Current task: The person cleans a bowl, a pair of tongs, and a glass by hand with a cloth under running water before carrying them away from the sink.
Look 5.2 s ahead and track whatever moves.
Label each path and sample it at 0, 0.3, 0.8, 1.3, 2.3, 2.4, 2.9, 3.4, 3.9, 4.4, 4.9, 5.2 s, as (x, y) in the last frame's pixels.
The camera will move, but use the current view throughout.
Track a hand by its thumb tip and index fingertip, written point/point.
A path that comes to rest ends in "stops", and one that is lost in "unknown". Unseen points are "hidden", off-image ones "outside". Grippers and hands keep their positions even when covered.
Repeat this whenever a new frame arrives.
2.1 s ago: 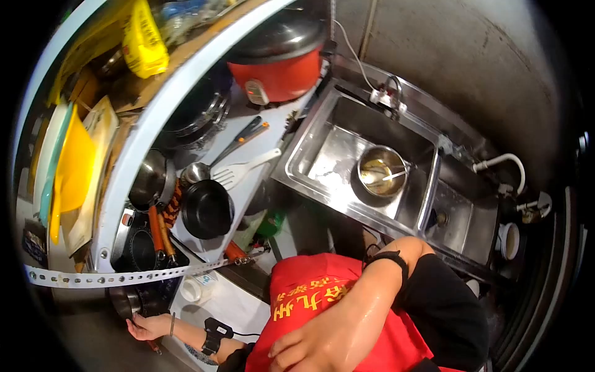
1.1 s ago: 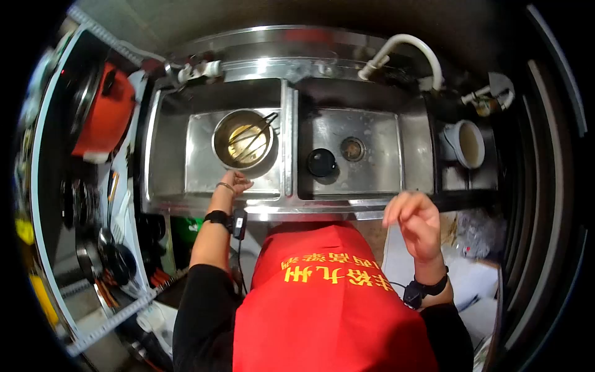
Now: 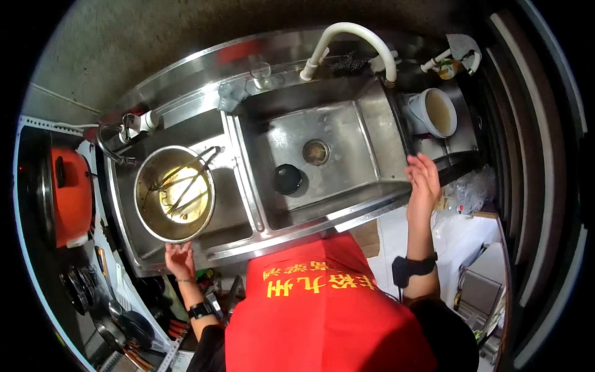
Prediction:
steel pot: (175, 194) (246, 179) (341, 131) (341, 127) (337, 131) (337, 131) (337, 131) (337, 131) (339, 135) stops
metal tongs: (186, 180) (268, 176) (357, 130) (358, 131) (344, 135) (344, 135) (344, 135) (344, 135) (351, 135) stops
white gooseneck faucet spout: (355, 29) (355, 29) (311, 47) (321, 45) (352, 45) stops
gray dishcloth: (232, 95) (232, 95) (232, 95) (232, 95) (232, 95) (232, 95) (256, 103) (355, 145) (379, 148) (376, 151) stops
left hand: (169, 250)/(169, 237) (230, 244)/(223, 222) (321, 156)/(322, 155) (316, 173)/(313, 169) (282, 150)/(278, 145) (256, 119)/(241, 110) (266, 127)/(256, 127) (361, 164)/(356, 150) (328, 162)/(320, 167) (306, 165)/(303, 163) (304, 182)/(295, 172) (299, 179)/(293, 181)
right hand: (416, 164)/(418, 147) (408, 87)/(404, 59) (350, 131)/(344, 78) (359, 119)/(345, 75) (366, 108)/(363, 104) (372, 119)/(369, 116) (366, 135)/(359, 132) (362, 148)/(355, 147) (383, 148)/(379, 139) (383, 150)/(380, 148) stops

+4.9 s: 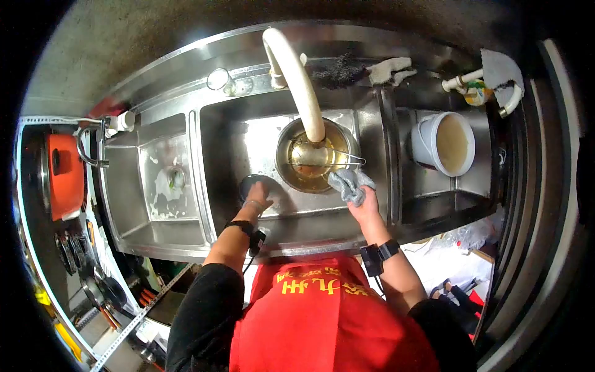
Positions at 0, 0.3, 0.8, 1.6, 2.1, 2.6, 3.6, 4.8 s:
gray dishcloth: (351, 184) (351, 188) (293, 179) (286, 209) (283, 220) (353, 194) (344, 188) (292, 204)
small black bowl: (253, 187) (255, 185) (284, 196) (277, 194) (280, 198) (247, 155) (254, 153) (254, 153)
small black bowl: hidden hidden (255, 188) (255, 188) (255, 188) (255, 188) (262, 181) (283, 192)
left hand: (270, 199)/(263, 186) (265, 196)/(260, 195) (289, 215)/(290, 208) (265, 205)/(279, 192) (266, 205)/(280, 195) (243, 162)/(240, 167) (257, 185)/(252, 183) (264, 195)/(285, 189)
right hand: (359, 184)/(354, 175) (359, 187)/(354, 180) (283, 194)/(284, 182) (280, 229)/(278, 216) (286, 234)/(270, 221) (351, 188)/(352, 181) (345, 182)/(343, 173) (290, 223)/(291, 216)

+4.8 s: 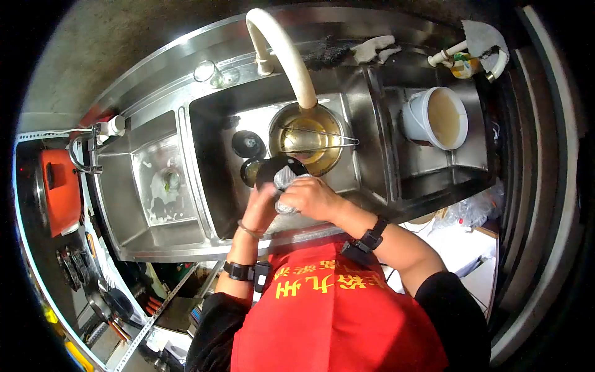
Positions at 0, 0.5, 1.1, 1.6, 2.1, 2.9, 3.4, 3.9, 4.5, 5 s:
gray dishcloth: (288, 184) (296, 187) (333, 179) (333, 183) (338, 176) (305, 177) (332, 192) (287, 192) (287, 200) (272, 204)
small black bowl: (278, 173) (262, 174) (248, 139) (249, 144) stops
small black bowl: (250, 172) (250, 172) (250, 172) (255, 169) (256, 165) (288, 207) (295, 191) (276, 236) (284, 227) (280, 199)
left hand: (259, 178)/(280, 172) (253, 169)/(255, 163) (239, 147)/(225, 149) (255, 185)/(255, 182) (263, 182)/(262, 182) (268, 206)/(274, 196) (275, 184)/(272, 171) (260, 200)/(283, 192) (274, 192)/(287, 187) (265, 179)/(273, 173)
right hand: (288, 206)/(289, 198) (309, 195)/(291, 189) (332, 181)/(332, 169) (338, 176)/(339, 170) (347, 168)/(346, 163) (284, 168)/(284, 160) (312, 173)/(310, 155) (303, 217)/(276, 211) (280, 217)/(273, 193) (268, 214)/(271, 205)

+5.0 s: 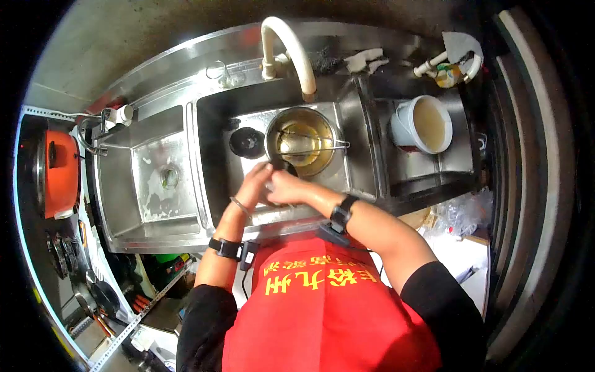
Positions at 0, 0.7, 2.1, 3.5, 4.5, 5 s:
gray dishcloth: (271, 188) (333, 165) (332, 168) (307, 159) (299, 152) (272, 162)
small black bowl: (280, 174) (250, 184) (246, 174) stops
clear drinking glass: (218, 73) (218, 73) (217, 72) (290, 179) (289, 167) (261, 189)
left hand: (265, 163)/(272, 160) (241, 180)/(242, 175) (229, 71)/(193, 74) (298, 194)/(296, 176) (303, 175)/(296, 170) (268, 167)/(278, 185)
right hand: (266, 196)/(269, 190) (353, 156)/(345, 151) (341, 167)/(339, 168) (302, 166)/(291, 172) (304, 143)/(299, 150) (266, 179)/(272, 177)

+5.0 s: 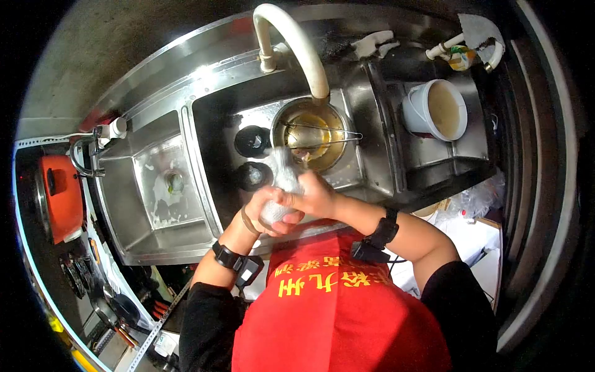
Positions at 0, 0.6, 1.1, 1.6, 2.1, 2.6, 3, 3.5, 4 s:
metal tongs: (324, 136) (324, 136) (324, 136) (321, 135) (324, 146) (310, 174) stops
gray dishcloth: (284, 177) (351, 142) (364, 158) (398, 150) (373, 155) (316, 140) (302, 136) (344, 101) (301, 127)
clear drinking glass: (274, 210) (227, 107) (204, 74) stops
left hand: (280, 183)/(292, 203) (238, 108)/(221, 96) (215, 82)/(180, 88) (340, 126)/(339, 134) (319, 149)/(325, 149) (325, 176)/(321, 166) (314, 194)/(304, 183) (313, 191)/(317, 193) (317, 189)/(312, 179)
right hand: (278, 199)/(285, 192) (373, 139)/(363, 137) (384, 154)/(371, 150) (411, 166)/(407, 157) (374, 165)/(373, 149) (304, 159)/(295, 140) (311, 131)/(317, 121) (361, 97)/(338, 93) (293, 122)/(300, 117)

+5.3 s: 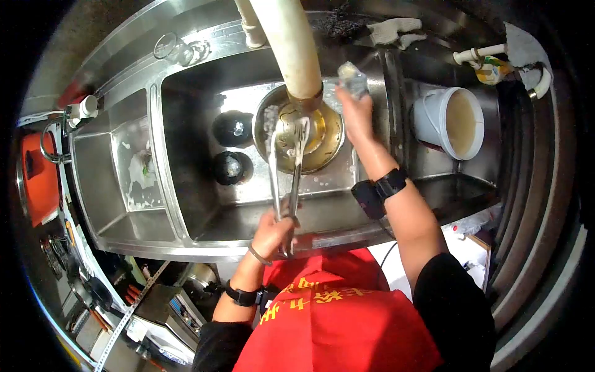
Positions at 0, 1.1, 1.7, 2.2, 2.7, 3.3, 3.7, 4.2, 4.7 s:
metal tongs: (285, 181) (237, 134) (276, 157) (282, 166) (277, 172) (275, 172) (276, 180) (270, 180) (275, 179)
gray dishcloth: (349, 86) (306, 153) (302, 133) (297, 152) (296, 149) (294, 149) (335, 115) (293, 145) (301, 137)
left hand: (290, 219)/(291, 198) (251, 185)/(249, 175) (279, 199)/(270, 186) (272, 214)/(270, 199) (269, 225)/(265, 213) (265, 225)/(261, 209) (265, 207)/(258, 183) (264, 205)/(276, 199) (271, 212)/(278, 205)
right hand: (331, 90)/(336, 84) (312, 156)/(309, 147) (302, 130)/(307, 116) (289, 170)/(283, 163) (287, 163)/(289, 151) (282, 164)/(290, 156) (334, 115)/(339, 106) (282, 177)/(279, 169) (289, 158)/(287, 157)

